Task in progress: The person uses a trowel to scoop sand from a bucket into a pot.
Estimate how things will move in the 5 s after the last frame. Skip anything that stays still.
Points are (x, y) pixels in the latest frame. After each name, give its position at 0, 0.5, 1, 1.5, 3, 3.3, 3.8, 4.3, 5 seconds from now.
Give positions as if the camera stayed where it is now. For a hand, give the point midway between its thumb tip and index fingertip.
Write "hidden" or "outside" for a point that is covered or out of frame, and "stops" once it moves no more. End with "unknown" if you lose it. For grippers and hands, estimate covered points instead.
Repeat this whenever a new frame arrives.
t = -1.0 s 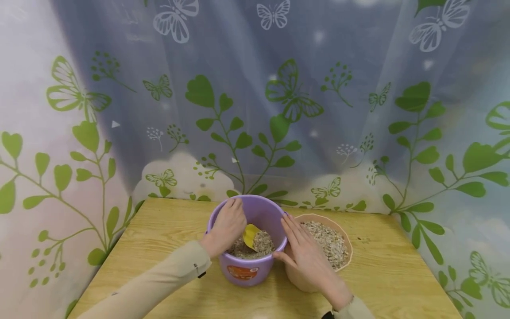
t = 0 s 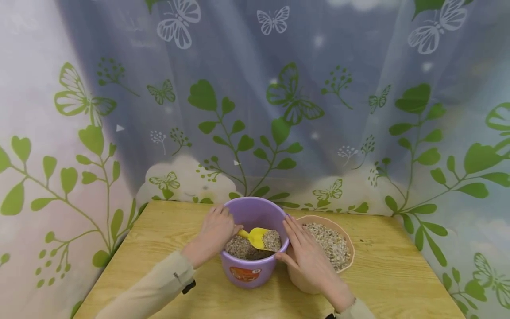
yellow plastic trowel: (254, 237) (251, 232) (246, 228) (242, 227) (297, 219) (312, 228) (320, 241) (316, 240) (298, 233)
left hand: (236, 224) (231, 220) (225, 217) (219, 218) (271, 208) (286, 216) (300, 229) (300, 226) (282, 209)

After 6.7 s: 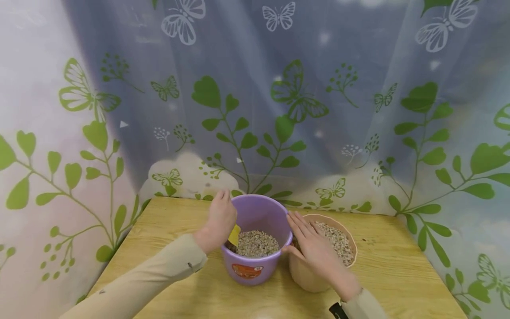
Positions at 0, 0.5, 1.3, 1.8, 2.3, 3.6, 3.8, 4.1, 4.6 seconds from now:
yellow plastic trowel: (234, 235) (236, 241) (243, 238) (249, 238) (256, 235) (246, 226) (246, 227) (246, 226) (253, 222)
left hand: (228, 212) (233, 217) (233, 220) (239, 223) (241, 223) (225, 218) (224, 218) (224, 218) (230, 214)

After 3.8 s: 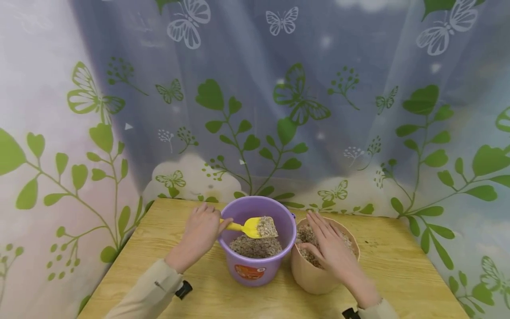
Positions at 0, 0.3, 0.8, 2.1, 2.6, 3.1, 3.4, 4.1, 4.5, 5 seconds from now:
yellow plastic trowel: (249, 228) (249, 227) (256, 223) (315, 229) (320, 229) (323, 226) (320, 225) (304, 219) (304, 207) (259, 208)
left hand: (227, 219) (227, 219) (233, 215) (295, 215) (303, 217) (304, 210) (300, 210) (291, 195) (280, 192) (238, 198)
right hand: (301, 225) (331, 229) (348, 241) stops

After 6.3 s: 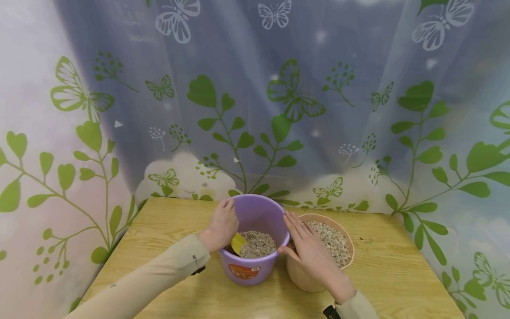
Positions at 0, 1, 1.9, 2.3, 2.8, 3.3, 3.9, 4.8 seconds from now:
yellow plastic trowel: (237, 242) (252, 237) (253, 228) (248, 229) (245, 227) (244, 225) (247, 219) (302, 225)
left hand: (233, 222) (240, 223) (232, 220) (227, 221) (223, 220) (223, 218) (225, 211) (278, 214)

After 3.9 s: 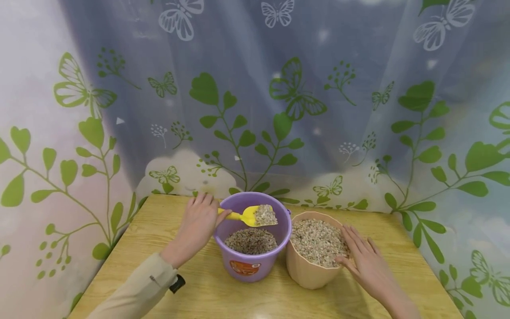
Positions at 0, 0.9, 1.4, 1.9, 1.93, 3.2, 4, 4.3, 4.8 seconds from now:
yellow plastic trowel: (248, 216) (302, 222) (316, 237) (318, 236) (318, 236) (299, 227) (263, 205) (242, 216) (230, 236)
left hand: (226, 208) (279, 211) (296, 226) (301, 226) (301, 226) (284, 203) (239, 194) (224, 202) (225, 214)

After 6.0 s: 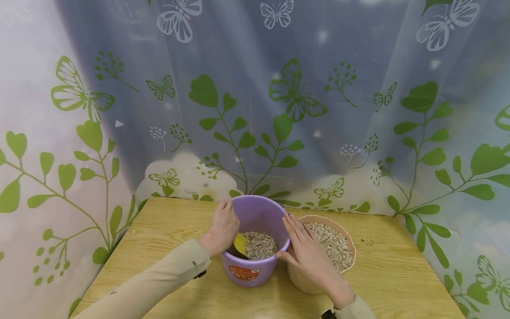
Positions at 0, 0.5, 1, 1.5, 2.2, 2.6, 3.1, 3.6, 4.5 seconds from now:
yellow plastic trowel: (240, 242) (247, 239) (253, 238) (254, 230) (248, 229) (245, 229) (247, 227) (257, 220) (310, 227)
left hand: (233, 221) (235, 220) (242, 224) (235, 220) (224, 222) (222, 222) (224, 220) (234, 212) (288, 212)

